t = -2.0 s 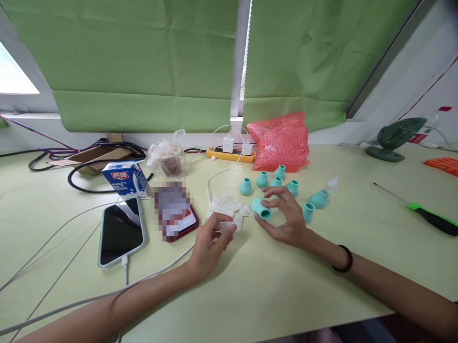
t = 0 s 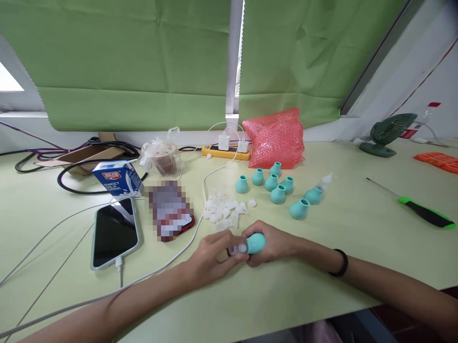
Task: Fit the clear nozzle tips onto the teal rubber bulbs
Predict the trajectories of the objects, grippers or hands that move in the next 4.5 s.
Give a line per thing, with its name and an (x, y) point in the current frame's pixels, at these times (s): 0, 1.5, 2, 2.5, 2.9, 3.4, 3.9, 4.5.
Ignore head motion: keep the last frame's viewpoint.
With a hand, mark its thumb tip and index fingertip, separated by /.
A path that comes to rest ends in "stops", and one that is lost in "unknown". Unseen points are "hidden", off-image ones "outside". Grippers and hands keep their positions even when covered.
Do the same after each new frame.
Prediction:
teal rubber bulb: (255, 243) (234, 251) (237, 249) (233, 246) (257, 191) (261, 188) stops
clear plastic nozzle tube: (238, 249) (242, 245) (244, 244) (245, 233) (262, 181) (266, 178) stops
translucent white nozzle tip: hidden (250, 240) (250, 239) (250, 226) (266, 175) (268, 173) stops
left hand: (243, 256)/(247, 245) (244, 250)/(243, 246) (244, 248)/(242, 244) (243, 247)/(243, 227) (235, 244)/(247, 237) (225, 233)/(226, 224) (227, 227)/(233, 220) (222, 223)/(222, 215)
right hand: (248, 266)/(245, 255) (258, 247)/(251, 245) (256, 246)/(253, 248) (251, 215)/(251, 223) (264, 168)/(271, 178) (266, 167)/(273, 176) (247, 229)/(242, 214) (241, 230)/(236, 219)

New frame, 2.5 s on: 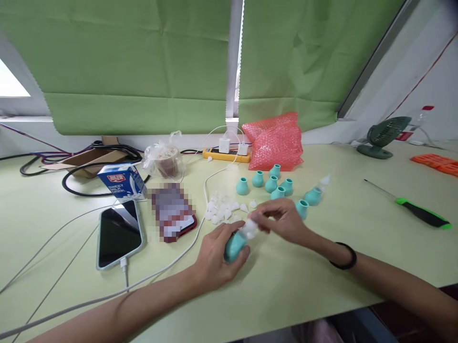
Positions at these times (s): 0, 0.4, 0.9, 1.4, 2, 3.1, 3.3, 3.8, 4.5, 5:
teal rubber bulb: (235, 246) (257, 193) (262, 190) stops
clear plastic nozzle tube: (247, 232) (263, 182) (266, 180) stops
translucent white nozzle tip: (252, 226) (266, 177) (268, 175) stops
clear plastic nozzle tube: hidden hidden hidden hidden hidden (249, 224) (250, 222) (250, 227) (243, 233) (242, 233)
left hand: (245, 246)/(245, 227) (237, 243)/(248, 237) (227, 233)/(228, 224) (229, 227)/(234, 221) (224, 224)/(224, 216) (237, 248)/(238, 248) (237, 268)/(244, 269) (234, 239)/(237, 237) (237, 236)/(238, 234) (238, 229)/(244, 234)
right hand: (252, 216)/(252, 223) (264, 170)/(271, 180) (266, 170)/(273, 178) (249, 230)/(243, 215) (242, 231)/(238, 220) (247, 227)/(239, 218) (247, 224)/(243, 212) (247, 235)/(243, 225) (246, 238)/(240, 231) (244, 232)/(238, 230)

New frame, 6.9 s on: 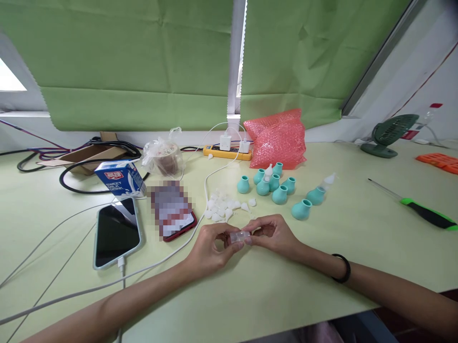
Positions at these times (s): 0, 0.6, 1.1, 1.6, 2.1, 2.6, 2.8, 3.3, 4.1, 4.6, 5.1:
teal rubber bulb: (280, 195) (280, 195) (280, 195) (280, 195) (281, 194) (263, 216) (258, 247) (261, 233) (260, 242) (262, 247) (264, 252)
clear plastic nozzle tube: (240, 237) (235, 228) (234, 228) (231, 230) (231, 228) (232, 223) (234, 227) (234, 232) (239, 239) (243, 247) (245, 258)
left hand: (244, 243)/(244, 236) (240, 237)/(237, 225) (239, 234)/(238, 225) (236, 234)/(235, 229) (235, 233)/(234, 223) (234, 230)/(235, 220) (236, 234)/(237, 224) (234, 237)/(238, 230) (245, 246)/(247, 245) (246, 255)/(255, 240) (217, 216)/(221, 214)
right hand: (246, 242)/(243, 234) (250, 215)/(245, 204) (250, 216)/(246, 211) (252, 216)/(246, 208) (280, 192)/(286, 188) (272, 214)/(275, 215) (256, 249)/(254, 235) (248, 242)/(253, 230) (254, 254)/(254, 249) (255, 273)/(249, 260) (255, 275)/(255, 269)

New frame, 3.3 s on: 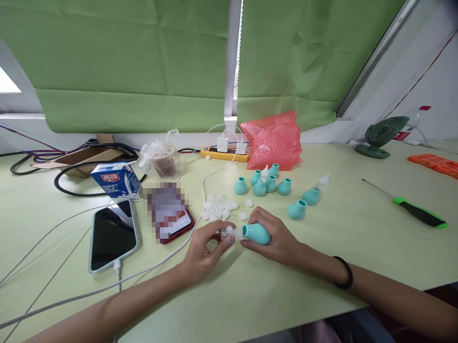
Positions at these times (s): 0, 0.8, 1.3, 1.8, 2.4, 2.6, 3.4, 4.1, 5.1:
teal rubber bulb: (257, 233) (257, 243) (259, 248) (260, 252) (259, 241) (258, 237) (262, 240) (261, 243) (246, 163)
clear plastic nozzle tube: (230, 233) (236, 240) (240, 248) (242, 258) (242, 241) (241, 229) (243, 233) (242, 238) (234, 149)
translucent white nozzle tip: hidden hidden hidden hidden hidden (224, 214) (234, 228) (232, 234) (228, 141)
left hand: (231, 238)/(235, 231) (241, 247)/(243, 246) (242, 256)/(251, 240) (214, 217)/(218, 216) (217, 217)/(223, 210) (226, 217)/(227, 214) (236, 228)/(236, 226) (237, 238)/(237, 233) (231, 142)/(233, 146)
right hand: (244, 243)/(250, 230) (251, 255)/(251, 250) (251, 274)/(246, 261) (251, 276)/(252, 270) (247, 255)/(247, 254) (245, 242)/(245, 244) (248, 245)/(254, 247) (248, 251)/(256, 252) (256, 219)/(252, 202)

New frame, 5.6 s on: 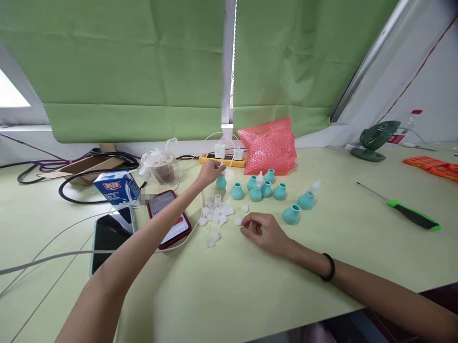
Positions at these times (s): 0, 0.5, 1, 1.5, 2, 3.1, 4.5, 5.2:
clear plastic nozzle tube: (212, 239) (212, 239) (212, 239) (212, 239) (212, 239) (212, 239) (234, 245) (236, 246)
left hand: (226, 168)/(225, 170) (236, 215)/(241, 207) (227, 208)/(232, 205) (223, 222)/(227, 218) (230, 216)/(235, 209) (228, 207)/(234, 205) (230, 252)/(238, 226) (232, 253)/(236, 226)
right hand: (244, 228)/(243, 229) (244, 224)/(241, 215) (246, 221)/(245, 220) (248, 219)/(245, 214) (251, 219)/(243, 218) (246, 222)/(242, 223) (244, 245)/(238, 247) (244, 247)/(241, 249)

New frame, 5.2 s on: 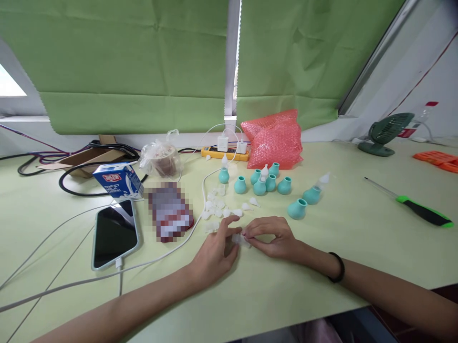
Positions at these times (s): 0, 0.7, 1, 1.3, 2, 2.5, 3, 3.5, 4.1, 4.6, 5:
left hand: (236, 247)/(240, 220) (235, 246)/(242, 238) (235, 246)/(242, 236) (235, 246)/(242, 235) (237, 245)/(244, 238) (237, 245)/(245, 238) (239, 244)/(244, 237) (240, 245)/(246, 240) (240, 246)/(250, 236) (241, 250)/(246, 243) (241, 251)/(242, 243)
right hand: (249, 241)/(246, 243) (249, 238)/(244, 231) (245, 236)/(242, 235) (245, 228)/(245, 233) (243, 234)/(244, 237) (244, 236)/(243, 234) (249, 242)/(250, 247) (252, 238)/(245, 239) (252, 231)/(248, 233) (242, 203)/(240, 177) (240, 192)/(234, 176)

